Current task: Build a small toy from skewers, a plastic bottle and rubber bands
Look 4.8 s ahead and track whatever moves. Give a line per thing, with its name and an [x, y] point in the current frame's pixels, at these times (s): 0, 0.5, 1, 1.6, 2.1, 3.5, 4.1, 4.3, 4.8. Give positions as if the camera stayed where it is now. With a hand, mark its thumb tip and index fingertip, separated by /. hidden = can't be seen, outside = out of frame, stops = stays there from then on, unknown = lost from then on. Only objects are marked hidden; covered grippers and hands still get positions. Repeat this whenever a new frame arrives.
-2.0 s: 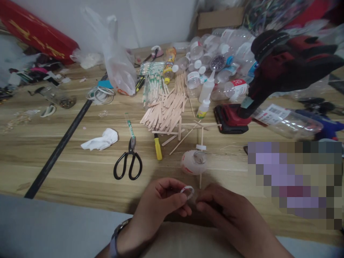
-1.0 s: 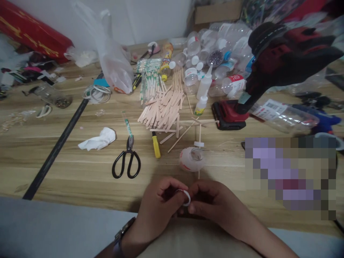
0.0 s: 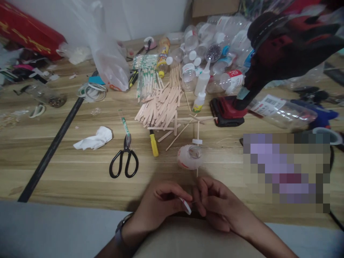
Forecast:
white plastic ring: [187, 206] [181, 201] [176, 207] hidden hidden [192, 209] [184, 187] [186, 187] [181, 180]
thin rubber band: hidden hidden hidden hidden hidden [205, 194] [206, 169] [208, 170] [203, 171]
left hand: [194, 205]/[189, 203] [186, 200]/[188, 193] [185, 196]/[182, 192] [178, 195]/[178, 187] [173, 188]/[173, 188] [182, 203]/[181, 206] [154, 181]/[155, 190] [146, 182]/[148, 191] [167, 185]/[169, 195]
right hand: [199, 201]/[207, 202] [237, 211]/[232, 222] [208, 206]/[206, 220] [186, 183]/[178, 185] [185, 194]/[172, 191] [222, 190]/[209, 186] [225, 181]/[231, 193] [230, 176]/[233, 188] [207, 193]/[193, 202]

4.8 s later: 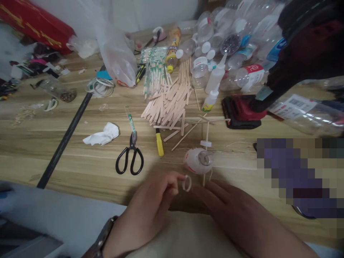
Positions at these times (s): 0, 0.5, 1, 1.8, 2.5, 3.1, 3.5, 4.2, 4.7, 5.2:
white plastic ring: [187, 183] [197, 231] [198, 200] [199, 199] hidden hidden hidden [198, 213] stops
thin rubber band: [211, 176] [210, 179] [210, 180] [208, 183] [213, 180] [208, 187] [207, 183] [199, 191] [195, 196] [193, 191]
left hand: [172, 188]/[174, 199] [183, 219]/[180, 216] [188, 210]/[179, 210] [188, 213]/[179, 225] [187, 206]/[176, 226] [195, 236]/[187, 246] [198, 205]/[196, 205] [187, 195]/[181, 197] [194, 201]/[192, 208] [195, 207]/[190, 210]
right hand: [213, 199]/[198, 206] [200, 217]/[230, 236] [206, 210]/[232, 224] [205, 222]/[226, 241] [199, 203]/[199, 217] [190, 211]/[188, 223] [195, 202]/[188, 202] [201, 189]/[190, 187] [193, 202]/[181, 207] [207, 196]/[196, 191]

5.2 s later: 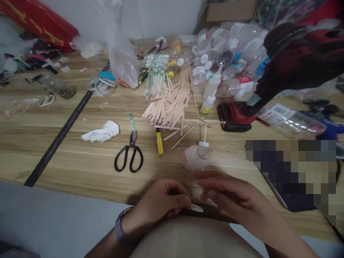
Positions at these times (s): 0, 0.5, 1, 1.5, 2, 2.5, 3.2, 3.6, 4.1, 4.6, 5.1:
white plastic ring: [196, 208] [198, 207] [196, 206] [195, 204] [195, 201] [192, 198] [190, 194] [189, 199] [193, 206] [189, 201] [192, 204]
thin rubber band: [192, 185] [190, 181] [189, 177] [193, 176] [193, 178] [194, 181] [192, 181] [191, 180] [193, 181] [194, 185] [196, 189]
left hand: [194, 200]/[189, 204] [197, 199]/[187, 201] [191, 205]/[181, 199] [182, 192]/[191, 198] [185, 191]/[184, 194] [185, 192]/[182, 195] [186, 192]/[183, 196] [182, 191]/[182, 197] [183, 193]/[186, 198] [185, 190]/[178, 193] [186, 194]/[187, 191]
right hand: [206, 189]/[196, 185] [203, 199]/[195, 205] [196, 215]/[195, 221] [188, 189]/[188, 195] [190, 189]/[194, 194] [193, 186]/[196, 196] [193, 193]/[190, 193] [190, 193]/[189, 198] [194, 196]/[194, 201] [192, 196]/[187, 195] [200, 188]/[206, 203]

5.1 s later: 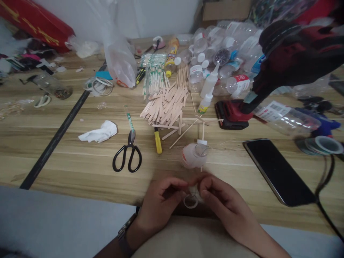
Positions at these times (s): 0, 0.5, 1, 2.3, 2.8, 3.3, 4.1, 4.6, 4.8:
white plastic ring: [191, 201] [195, 221] [190, 191] [182, 199] [186, 195] [186, 204] [185, 202] [185, 206] [186, 208]
thin rubber band: [195, 186] [196, 191] [195, 180] [180, 184] [178, 176] [182, 182] [180, 185] [183, 182] [184, 181]
left hand: [185, 193]/[186, 189] [178, 192]/[182, 206] [192, 187]/[186, 205] [169, 168]/[173, 177] [166, 172]/[170, 180] [163, 172]/[165, 174] [180, 201]/[181, 206] [178, 209]/[167, 221] [183, 205]/[170, 219]
right hand: [199, 186]/[205, 200] [205, 190]/[205, 206] [200, 194]/[206, 211] unknown

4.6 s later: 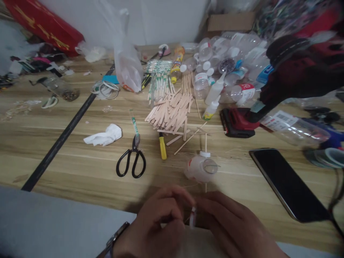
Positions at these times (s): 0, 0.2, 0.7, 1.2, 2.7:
white plastic ring: [193, 217] [194, 220] [193, 217] [198, 201] [198, 227]
thin rubber band: [190, 191] [191, 190] [191, 195] [189, 186] [195, 196]
left hand: [186, 221]/[174, 234] [193, 218]/[177, 231] [192, 223]/[180, 234] [191, 210]/[195, 214] [192, 213]/[171, 228]
right hand: [208, 214]/[190, 206] [207, 221]/[198, 229] [191, 226]/[198, 239] [207, 219]/[206, 230] [204, 223]/[208, 233]

